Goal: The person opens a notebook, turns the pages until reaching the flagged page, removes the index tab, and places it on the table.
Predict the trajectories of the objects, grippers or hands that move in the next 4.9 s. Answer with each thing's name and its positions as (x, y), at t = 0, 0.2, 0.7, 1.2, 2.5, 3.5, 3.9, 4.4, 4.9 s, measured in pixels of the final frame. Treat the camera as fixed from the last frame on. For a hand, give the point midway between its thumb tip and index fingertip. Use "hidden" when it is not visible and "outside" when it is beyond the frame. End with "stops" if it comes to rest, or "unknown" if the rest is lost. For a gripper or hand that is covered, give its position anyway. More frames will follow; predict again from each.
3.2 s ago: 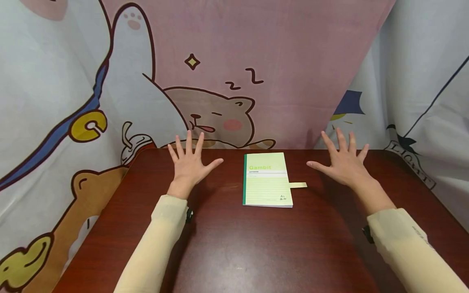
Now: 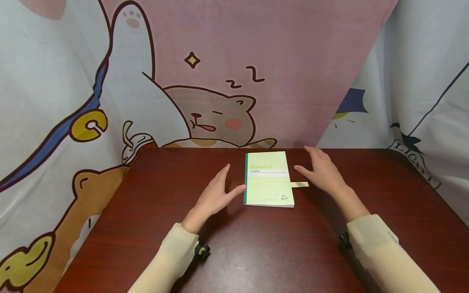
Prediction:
left hand: (242, 176) (244, 176) (246, 180) (248, 183) (253, 194) stops
right hand: (307, 157) (305, 157) (302, 159) (298, 160) (292, 164) (289, 165) (290, 164) (291, 161) (291, 158)

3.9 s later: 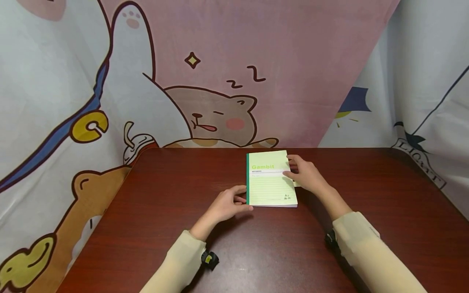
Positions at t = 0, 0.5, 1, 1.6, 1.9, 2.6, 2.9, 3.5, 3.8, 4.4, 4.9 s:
left hand: (256, 198) (256, 197) (254, 197) (252, 195) (251, 195) (248, 193) (248, 193) (247, 193) (245, 191) (243, 189) (240, 182)
right hand: (291, 164) (293, 161) (293, 158) (291, 154) (290, 152) (288, 150) (287, 149) (284, 148) (281, 148) (272, 152) (263, 157)

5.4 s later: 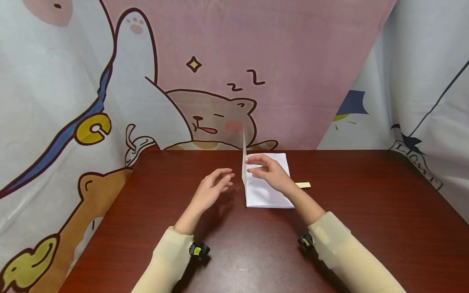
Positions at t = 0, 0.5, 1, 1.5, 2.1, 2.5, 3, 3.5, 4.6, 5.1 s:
light green notebook: (262, 177) (259, 177) (258, 177) (256, 177) (253, 177) (251, 177) (249, 177) stops
left hand: (237, 174) (238, 167) (235, 168) (229, 170) (222, 173) (218, 175) (212, 179) (208, 184) (207, 192) (207, 193)
right hand: (254, 165) (250, 171) (254, 170) (263, 166) (274, 162) (279, 160) (282, 159) (285, 159) (288, 160) (289, 161)

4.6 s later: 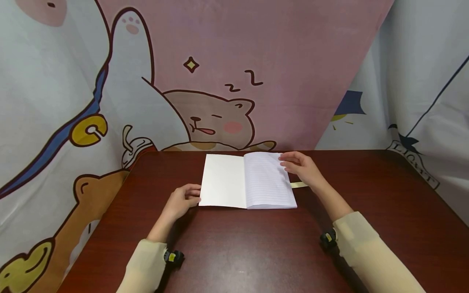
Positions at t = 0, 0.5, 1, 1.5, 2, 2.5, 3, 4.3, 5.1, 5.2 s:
right hand: (287, 160) (287, 162) (288, 163) (289, 164) (289, 166) (289, 169) (288, 170) (289, 167) stops

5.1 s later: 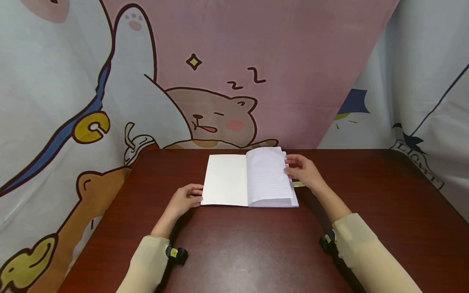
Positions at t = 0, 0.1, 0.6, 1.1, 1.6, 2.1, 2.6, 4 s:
right hand: (290, 163) (290, 163) (289, 162) (288, 163) (287, 162) (286, 162) (285, 161) (277, 161)

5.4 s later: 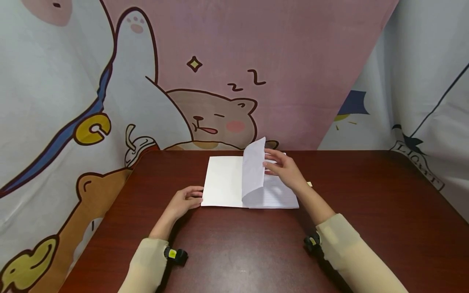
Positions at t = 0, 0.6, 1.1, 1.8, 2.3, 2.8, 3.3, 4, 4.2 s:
right hand: (269, 157) (269, 156) (274, 153) (283, 153) (286, 154) (290, 156) (292, 157) (295, 158) (296, 159)

